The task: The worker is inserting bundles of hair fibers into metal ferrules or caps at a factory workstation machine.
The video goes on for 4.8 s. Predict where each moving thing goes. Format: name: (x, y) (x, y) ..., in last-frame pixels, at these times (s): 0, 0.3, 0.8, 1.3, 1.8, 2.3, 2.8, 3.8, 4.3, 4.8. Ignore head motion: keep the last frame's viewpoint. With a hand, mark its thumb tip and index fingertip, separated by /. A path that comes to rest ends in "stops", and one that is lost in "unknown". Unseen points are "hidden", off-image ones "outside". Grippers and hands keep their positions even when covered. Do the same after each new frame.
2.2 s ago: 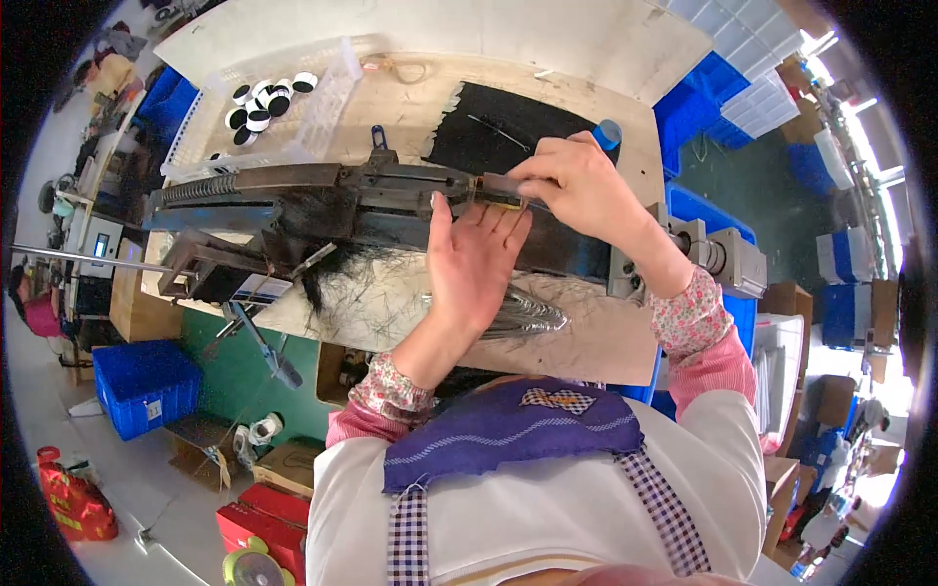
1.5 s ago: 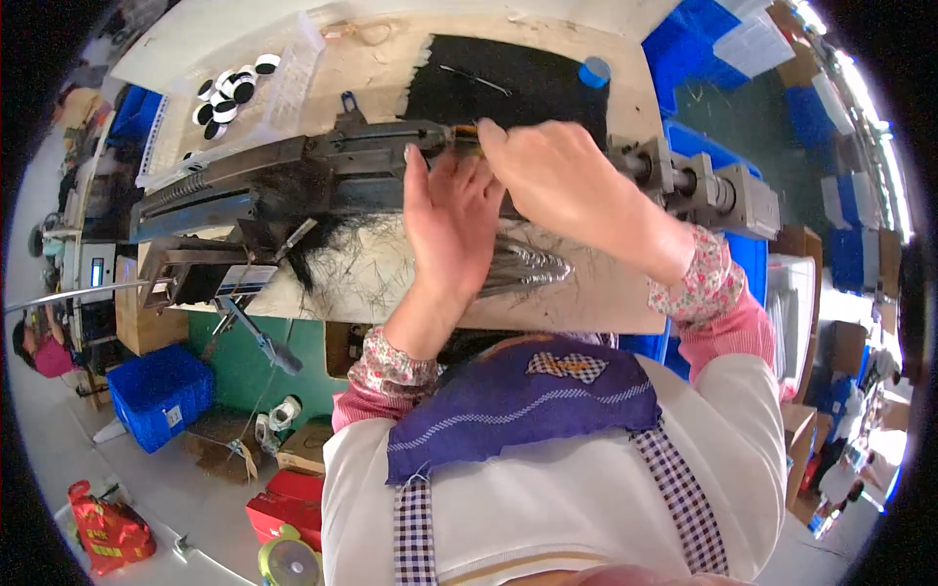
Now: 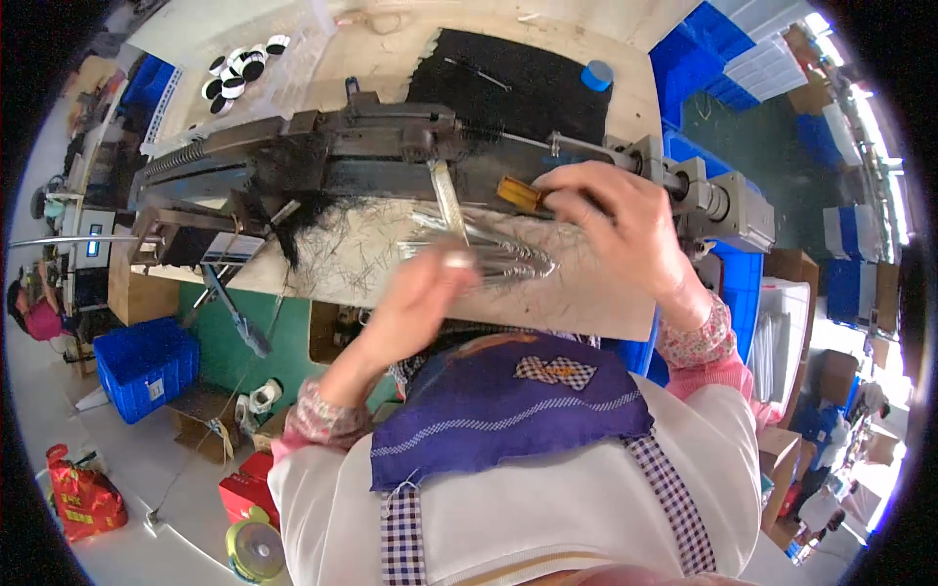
small yellow channel holder: (519, 193) (519, 193) (519, 193) (519, 193) (519, 193) (527, 199) (535, 204) (629, 144) (604, 123) (490, 124)
flat gray metal plate: hidden (523, 144) (504, 105) (535, 129) (468, 121) (464, 183) (531, 164) (677, 140) (653, 118) (511, 100)
silver clamp lever: (446, 198) (446, 198) (446, 198) (446, 198) (446, 198) (418, 197) (427, 195) stops
wire brush stem: (501, 135) (486, 125) (497, 89) hidden hidden hidden hidden hidden hidden hidden
wire brush stem: hidden (448, 180) (408, 248) (512, 121) (453, 110) (485, 120) (518, 133) stops
left hand: (475, 282)/(483, 276) (471, 210)/(489, 227) (389, 255)/(405, 283) (503, 145)/(501, 143) (355, 171)/(378, 202) (417, 216)/(411, 223) (281, 232)/(298, 236) (510, 156)/(518, 179) (533, 135)/(543, 161) (478, 128)/(495, 148)
right hand: (555, 209)/(550, 197) (546, 150)/(542, 140) (529, 114)/(541, 110) (537, 143)/(538, 126) (460, 130)/(457, 115) (482, 171)/(465, 152) (534, 194)/(553, 186) (650, 140)/(644, 125) (624, 121)/(614, 102) (503, 124)/(490, 113)

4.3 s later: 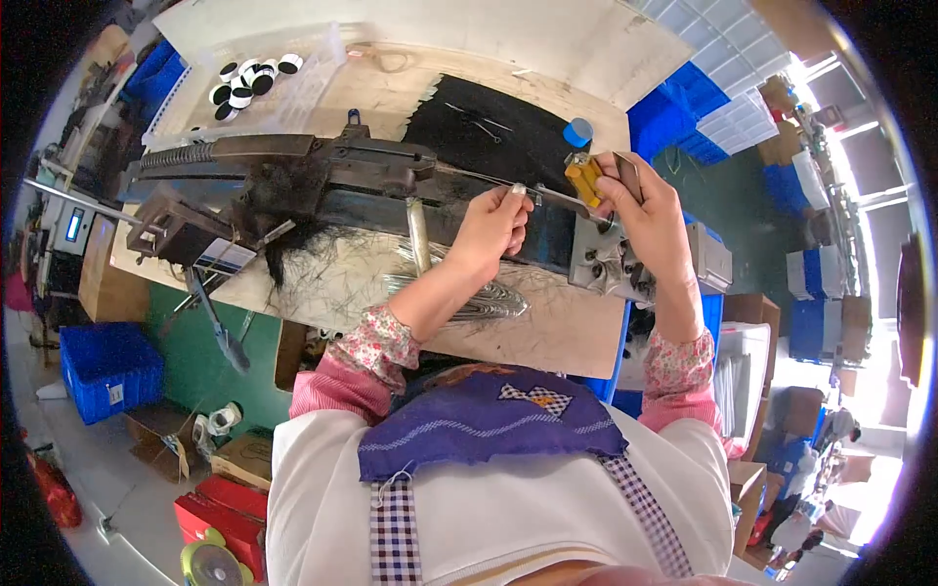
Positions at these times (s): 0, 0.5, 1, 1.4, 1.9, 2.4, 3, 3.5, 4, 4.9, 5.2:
small yellow channel holder: (585, 180) (482, 175) (468, 173) (466, 174) (466, 176) (462, 171) (466, 174) (480, 191) (495, 235) stops
flat gray metal plate: (629, 177) (504, 154) (515, 119) (485, 162) (477, 171) (470, 166) (481, 157) (504, 245) (518, 306) (606, 261) (501, 194)
blue-handled cutter lever: (230, 346) (230, 346) (230, 346) (230, 346) (230, 346) (230, 346) (230, 346) (230, 346) (209, 299) (235, 346) (235, 346)
wire brush stem: hidden hidden hidden hidden hidden hidden hidden hidden hidden (534, 299) (439, 233)
left hand: (520, 187)/(526, 211) (473, 176)/(486, 197) (415, 165)/(494, 173) (404, 177)/(480, 173) (408, 172)/(481, 175) (398, 171)/(473, 171) (401, 172)/(465, 179) (455, 191)/(476, 191) (243, 312)/(205, 290) (522, 316)/(516, 297) (445, 272)/(454, 275)
right hand: (603, 179)/(596, 162) (495, 175)/(484, 164) (519, 137)/(514, 112) (511, 165)/(506, 157) (508, 174)/(502, 167) (494, 167)/(485, 160) (504, 184)/(511, 170) (525, 272)/(521, 248) (515, 316)/(513, 303) (573, 249)/(574, 241) (525, 198)/(519, 191)

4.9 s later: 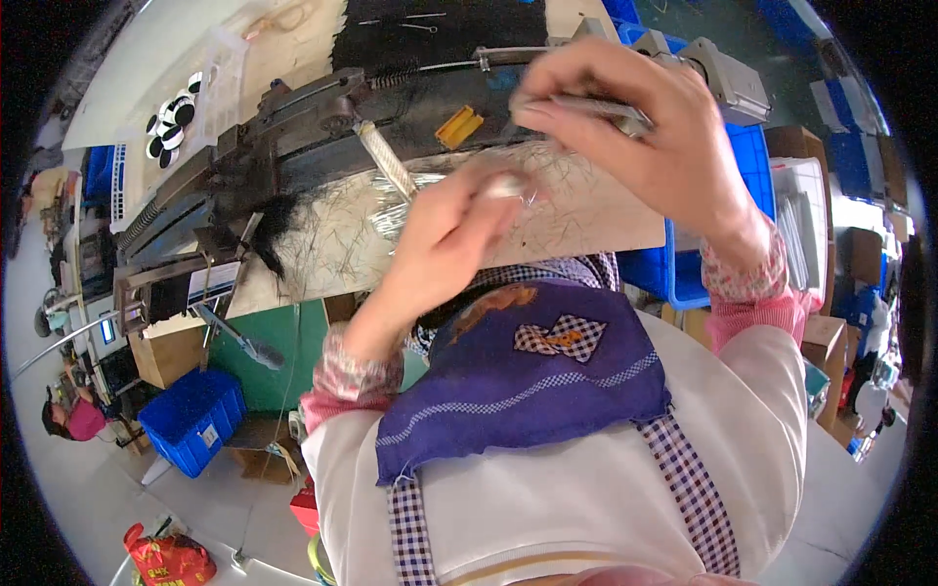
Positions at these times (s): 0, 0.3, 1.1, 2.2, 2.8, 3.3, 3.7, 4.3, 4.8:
small yellow channel holder: (459, 127) (459, 127) (459, 127) (459, 127) (467, 116) (551, 191) (458, 22) (423, 71) (403, 81)
flat gray metal plate: (594, 107) (445, 79) hidden (400, 72) (491, 119) (566, 171) (429, 12) (432, 34) (399, 50)
silver clamp lever: (385, 160) (385, 160) (385, 160) (312, 154) (361, 156) stops
wire brush stem: (418, 70) (407, 77) (389, 21) hidden hidden hidden hidden hidden hidden
wire brush stem: (531, 183) (401, 149) (365, 248) (368, 84) (429, 71) stops
left hand: (521, 210)/(513, 186) (422, 188)/(434, 187) (362, 250)/(376, 254) (285, 131)/(360, 126) (252, 230)/(275, 227) (490, 79)/(505, 109) (411, 79)/(436, 92) (383, 73)/(456, 50) (335, 110)/(417, 63)
right hand: (538, 105)/(538, 95) (476, 71)/(466, 66) (444, 29)/(444, 30) (389, 89)/(388, 75) (480, 107)/(468, 91) (553, 184)/(563, 166) (488, 15)/(450, 2) (426, 61)/(420, 60) (430, 47)/(417, 37)

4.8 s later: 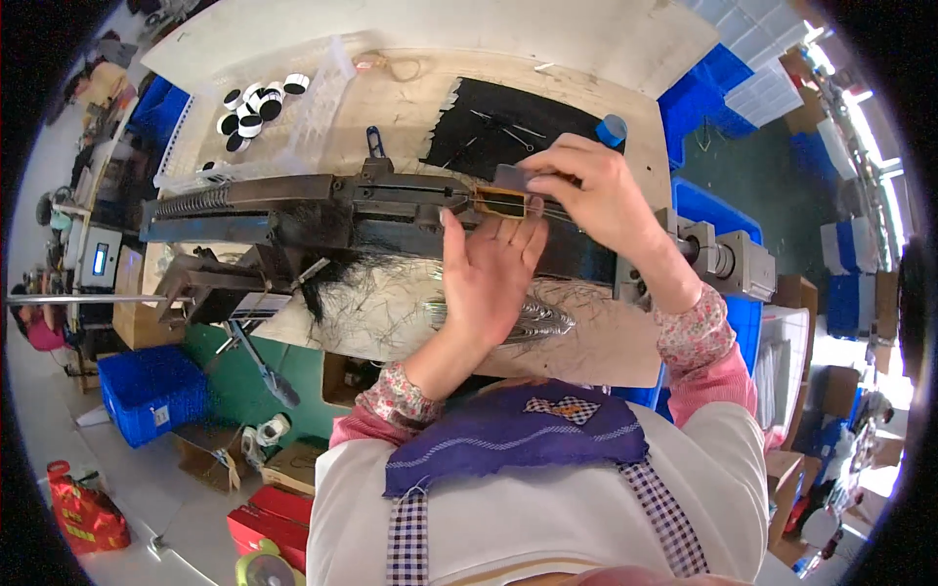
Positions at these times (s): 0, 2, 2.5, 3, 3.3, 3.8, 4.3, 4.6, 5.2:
small yellow channel holder: (501, 202) (497, 201) (518, 211) (542, 243) stops
flat gray metal plate: (513, 177) (510, 174) (549, 263) (570, 319) (601, 317) (636, 303) (542, 212) (543, 207) (546, 195)
blue-handled cutter lever: (278, 385) (278, 385) (278, 385) (278, 385) (224, 387) (272, 387) stops
wire brush stem: (524, 200) (524, 200) (524, 200) (524, 200) (524, 200) (524, 200) (512, 190) (519, 159) hidden
wire brush stem: hidden hidden hidden hidden (572, 323) (535, 307) (450, 271) (444, 343) (529, 208)
left hand: (441, 208)/(522, 194) (430, 216)/(496, 208) (487, 223)/(511, 206) (349, 329)/(309, 307) (236, 381)/(195, 384) (515, 355)/(515, 348) (471, 265)/(501, 282) (422, 341)/(437, 350) (497, 210)/(496, 207)
right hand: (540, 187)/(531, 172) (536, 200)/(537, 178) (561, 275)/(559, 255) (561, 325)/(565, 313) (585, 317)/(590, 308) (598, 317)/(601, 303) (565, 217)/(558, 208) (552, 179)/(558, 173) (536, 211)/(534, 195)

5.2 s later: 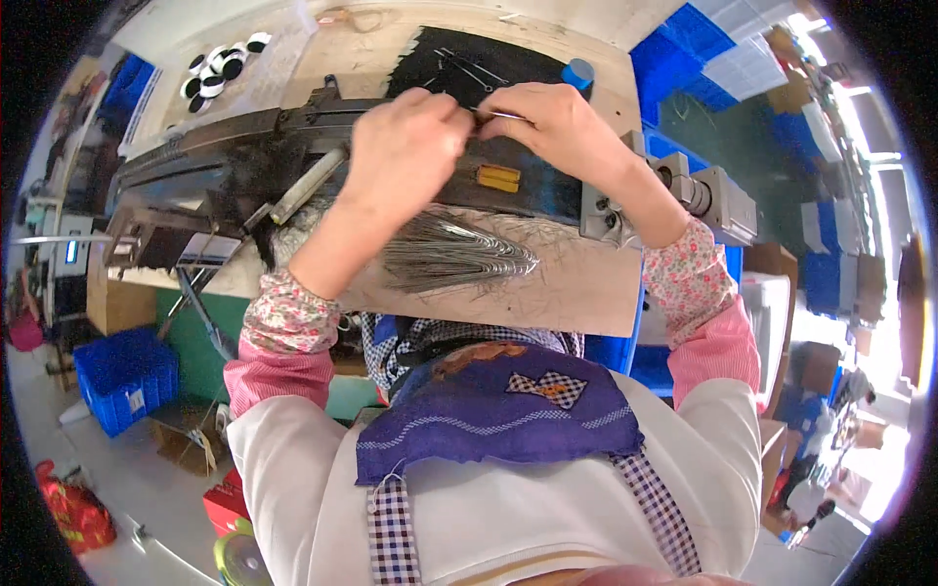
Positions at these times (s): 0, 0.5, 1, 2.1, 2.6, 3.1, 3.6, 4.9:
small yellow channel holder: (498, 177) (498, 177) (488, 173) (641, 214) (621, 165) (471, 124) (454, 123) (452, 130)
flat gray metal plate: (503, 116) (447, 118) hidden (675, 200) (659, 146) (489, 90) (502, 55) (448, 102)
silver clamp lever: (308, 185) (317, 174) (420, 189) stops
wire brush stem: (478, 116) (425, 108) (458, 122) stops
left hand: (450, 134)/(450, 131) (313, 137)/(346, 157) (265, 227)/(298, 242) (520, 138)/(527, 163) (495, 129)/(507, 150) (464, 131)/(479, 146) (402, 111)/(472, 110) (383, 125)/(465, 114)
right hand: (491, 132)/(489, 117) (438, 129)/(439, 118) (501, 207)/(487, 188) (647, 190)/(644, 193) (627, 134)/(629, 133) (491, 116)/(477, 113) (505, 77)/(506, 47) (477, 105)/(469, 97)

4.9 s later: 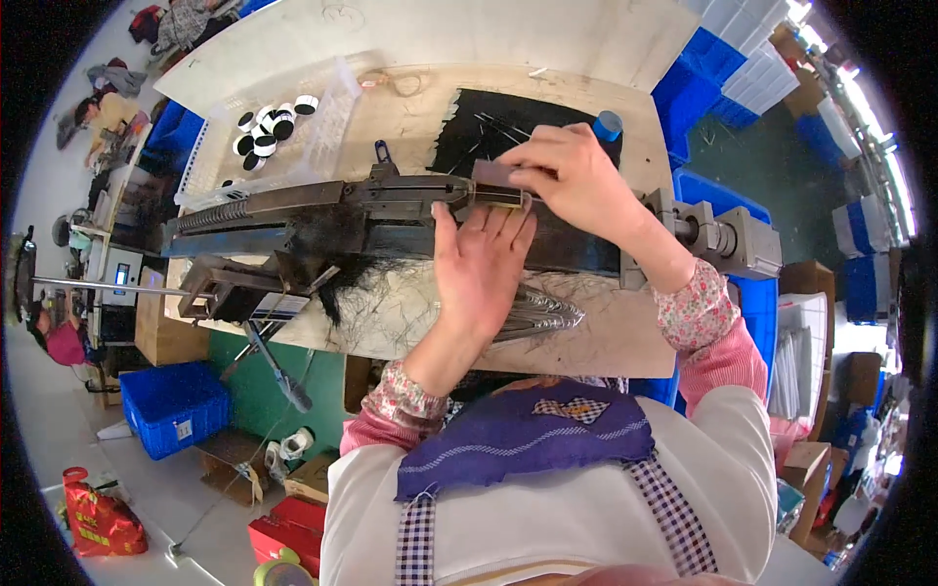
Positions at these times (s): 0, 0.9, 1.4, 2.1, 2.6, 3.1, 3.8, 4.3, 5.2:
small yellow channel holder: (498, 201) (505, 202) (554, 244) (554, 244) (554, 244) (554, 244) (554, 244) (554, 244) (546, 228)
flat gray metal plate: (492, 174) (562, 282) (586, 327) (567, 265) (547, 210) (539, 225) (527, 203) (517, 185) hidden
wire brush stem: (505, 200) (505, 200) (505, 200) (505, 200) (509, 194) (521, 195) (528, 137) hidden hidden
wire brush stem: hidden hidden hidden (645, 290) (491, 239) (324, 306) (571, 217) (474, 173) (534, 185)
left hand: (437, 198)/(508, 184) (459, 194)/(497, 195) (446, 359)/(428, 303) (560, 339)/(543, 258) (505, 274)/(520, 277) (291, 326)/(318, 335) (555, 232)/(546, 231) (446, 187)/(443, 183) (307, 281)/(332, 285)
right hand: (519, 176)/(511, 168) (546, 217)/(539, 194) (591, 329)/(588, 320) (679, 279)/(680, 270) (568, 210)/(555, 196) (568, 221)/(561, 207) (569, 140)/(565, 131) (505, 192)/(500, 177) (545, 225)/(565, 215)

